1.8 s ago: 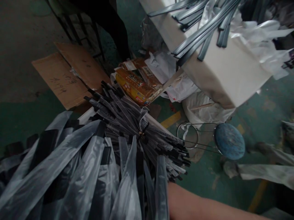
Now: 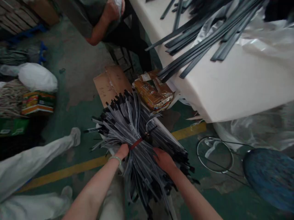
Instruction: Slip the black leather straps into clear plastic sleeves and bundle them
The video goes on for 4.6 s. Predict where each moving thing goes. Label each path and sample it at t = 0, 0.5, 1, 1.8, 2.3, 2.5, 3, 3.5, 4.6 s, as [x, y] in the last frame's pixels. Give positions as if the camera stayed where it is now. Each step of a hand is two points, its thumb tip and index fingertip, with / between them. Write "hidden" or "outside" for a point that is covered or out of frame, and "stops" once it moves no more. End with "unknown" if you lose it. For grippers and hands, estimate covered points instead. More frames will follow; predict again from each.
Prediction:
bundle of sleeved black straps: [134, 149] [131, 146] [125, 146] [128, 148] [130, 148] [131, 151] [131, 152] [129, 148] [132, 146]
red tie strip: hidden [136, 145] [139, 128] [128, 145] [126, 147] [127, 153] [128, 154] [127, 148] [134, 144]
right hand: [156, 156]/[152, 150] [124, 154]/[125, 152] [135, 123]/[137, 121] [126, 147]/[127, 147] [126, 152]/[127, 151] [126, 155]/[129, 155] [128, 154]/[130, 154] [130, 150]/[131, 152] [138, 139]/[139, 142]

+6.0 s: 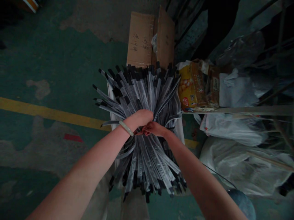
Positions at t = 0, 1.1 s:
left hand: [153, 121]/[150, 120] [143, 128]/[146, 131]
right hand: [141, 130]/[143, 132] [148, 130]/[147, 132]

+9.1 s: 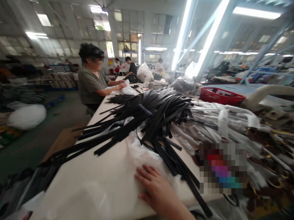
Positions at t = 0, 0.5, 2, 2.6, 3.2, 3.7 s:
black leather strap: hidden hidden [153, 128] [141, 157] [143, 155] [139, 160]
right hand: [139, 200]/[134, 176] [144, 200]/[137, 190] [149, 143]/[156, 150] [109, 209]/[121, 209] [123, 180]/[121, 184] [132, 169]/[124, 178]

